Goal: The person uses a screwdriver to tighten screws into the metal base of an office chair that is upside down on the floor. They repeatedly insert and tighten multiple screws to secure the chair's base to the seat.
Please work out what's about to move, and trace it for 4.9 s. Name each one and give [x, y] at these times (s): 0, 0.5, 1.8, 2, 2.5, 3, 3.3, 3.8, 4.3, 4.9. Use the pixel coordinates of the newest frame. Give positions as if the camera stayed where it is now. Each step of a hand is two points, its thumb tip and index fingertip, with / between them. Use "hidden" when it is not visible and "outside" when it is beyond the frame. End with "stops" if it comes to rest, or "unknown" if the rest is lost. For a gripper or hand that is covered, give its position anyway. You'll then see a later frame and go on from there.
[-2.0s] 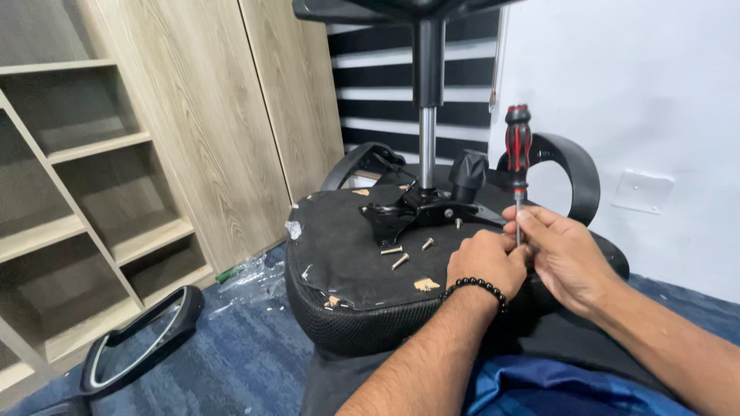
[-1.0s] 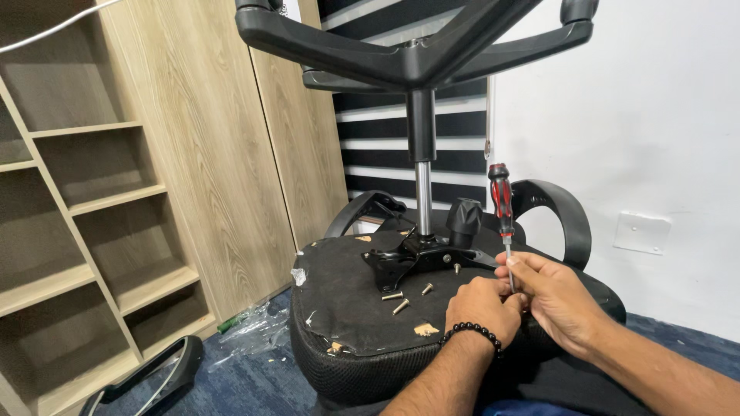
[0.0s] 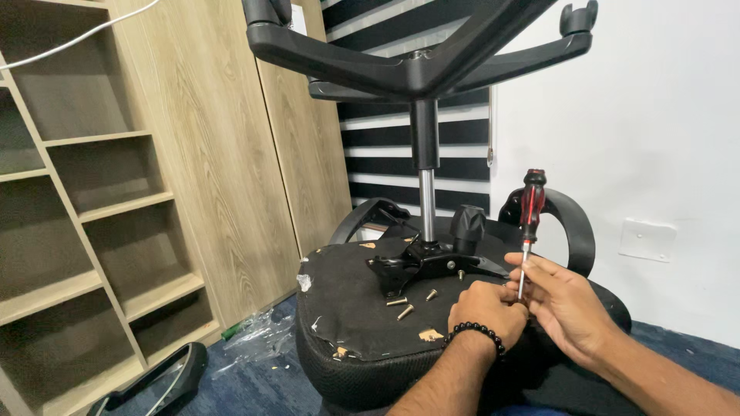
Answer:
red and black screwdriver: [528, 229] [513, 229] [520, 229] [522, 230] [515, 231] [504, 234] [511, 232] [521, 231] [509, 231] [521, 233]
left hand: [519, 310]/[524, 297] [528, 307]/[520, 302] [534, 308]/[520, 302] [529, 310]/[522, 302] [534, 309]/[521, 310] [524, 308]/[517, 304] [529, 308]/[521, 304] [525, 309]/[523, 303] [525, 309]/[521, 302] [532, 313]/[523, 304]
right hand: [530, 264]/[509, 264] [517, 263]/[505, 268] [523, 262]/[516, 270] [520, 263]/[517, 268] [524, 264]/[507, 270] [510, 267]/[507, 279] [514, 265]/[511, 277] [524, 263]/[501, 267] [520, 266]/[504, 270] [518, 267]/[521, 272]

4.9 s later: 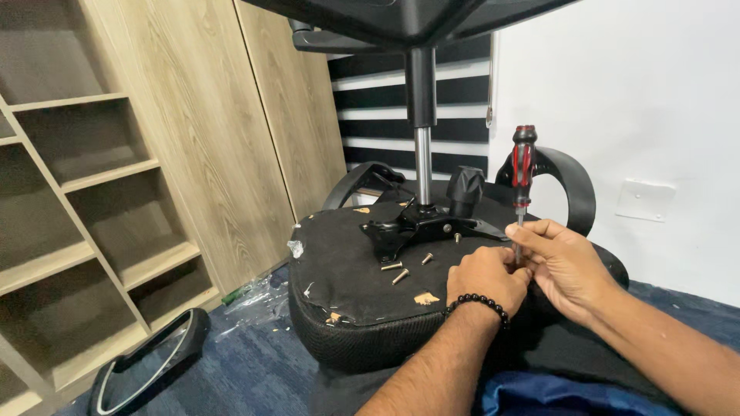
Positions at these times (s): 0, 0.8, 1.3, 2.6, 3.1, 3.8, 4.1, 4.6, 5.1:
red and black screwdriver: [521, 192] [508, 191] [515, 190] [507, 196] [526, 193] [517, 195] [515, 196] [524, 195] [501, 198]
right hand: [517, 227]/[519, 232] [518, 225]/[499, 228] [524, 224]/[504, 227] [515, 234]/[505, 236] [527, 227]/[511, 229] [525, 228]/[510, 232] [522, 228]/[514, 235] [531, 225]/[514, 230] [524, 227]/[504, 226]

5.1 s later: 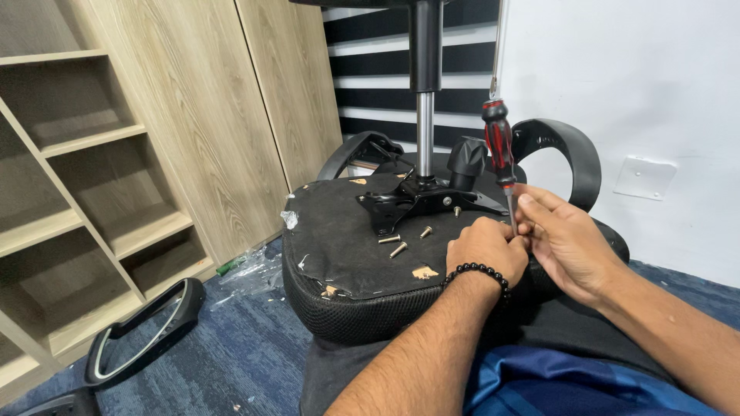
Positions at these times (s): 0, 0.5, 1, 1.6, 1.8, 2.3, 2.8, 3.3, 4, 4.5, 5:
red and black screwdriver: [504, 170] [530, 167] [533, 166] [516, 169] [516, 171] [519, 174] [530, 171] stops
right hand: [527, 200]/[506, 200] [525, 202]/[520, 206] [534, 193]/[509, 202] [525, 200]/[506, 202] [525, 203]/[499, 207] [515, 210]/[512, 213] [530, 200]/[509, 205] [523, 201]/[520, 210] [523, 203]/[522, 209] [531, 202]/[514, 207] [529, 203]/[507, 206]

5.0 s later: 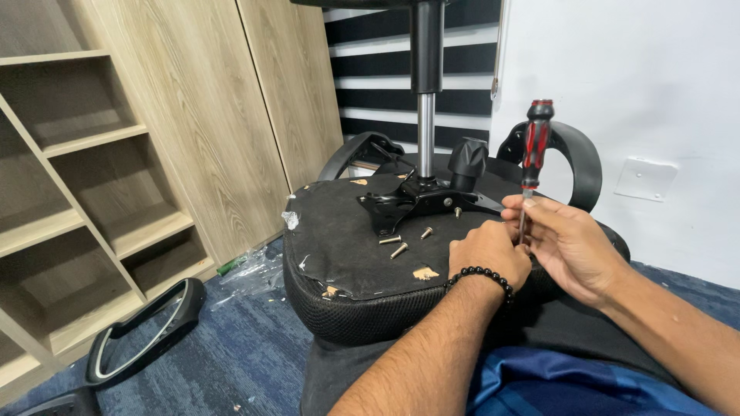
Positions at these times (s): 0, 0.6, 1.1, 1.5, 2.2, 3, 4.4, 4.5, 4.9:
red and black screwdriver: [531, 173] [535, 174] [524, 174] [532, 175] [517, 178] [523, 175] [511, 179] stops
right hand: [531, 203]/[508, 207] [522, 207]/[530, 212] [528, 204]/[510, 209] [523, 207]/[521, 210] [521, 210]/[513, 213] [527, 204]/[507, 211] [522, 206]/[502, 214] [522, 207]/[504, 214] [517, 206]/[509, 218]

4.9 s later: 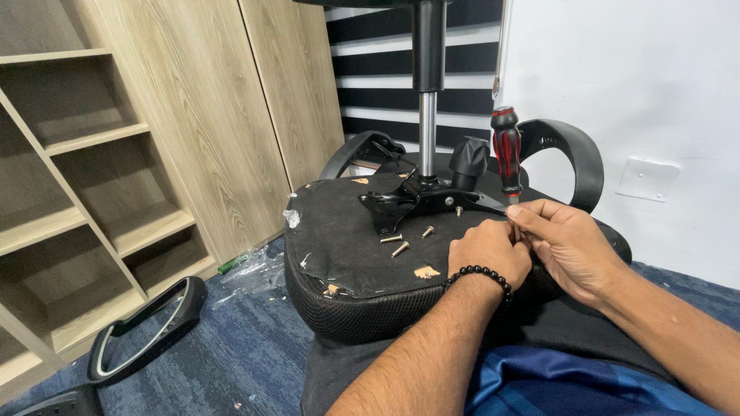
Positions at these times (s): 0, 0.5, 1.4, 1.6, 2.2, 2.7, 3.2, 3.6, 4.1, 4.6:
red and black screwdriver: [510, 179] [510, 180] [502, 182] [500, 184] [492, 191] [497, 181] [515, 175] [521, 176] [530, 175] [524, 174]

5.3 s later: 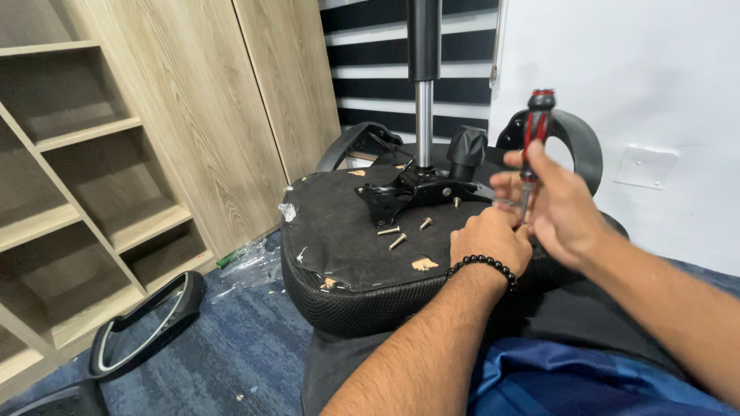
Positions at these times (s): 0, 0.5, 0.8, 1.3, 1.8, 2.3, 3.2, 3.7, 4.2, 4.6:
red and black screwdriver: [531, 162] [513, 164] [517, 159] [515, 161] [510, 164] [521, 161] [520, 161] [516, 162] [525, 164] [551, 167]
right hand: [537, 144]/[506, 157] [485, 109]/[514, 145] [483, 103]/[499, 149] [515, 82]/[509, 91] [487, 100]/[468, 115] [499, 81]/[513, 122] [534, 82]/[514, 109] [505, 88]/[506, 101] [516, 74]/[507, 115] [585, 57]/[562, 118]

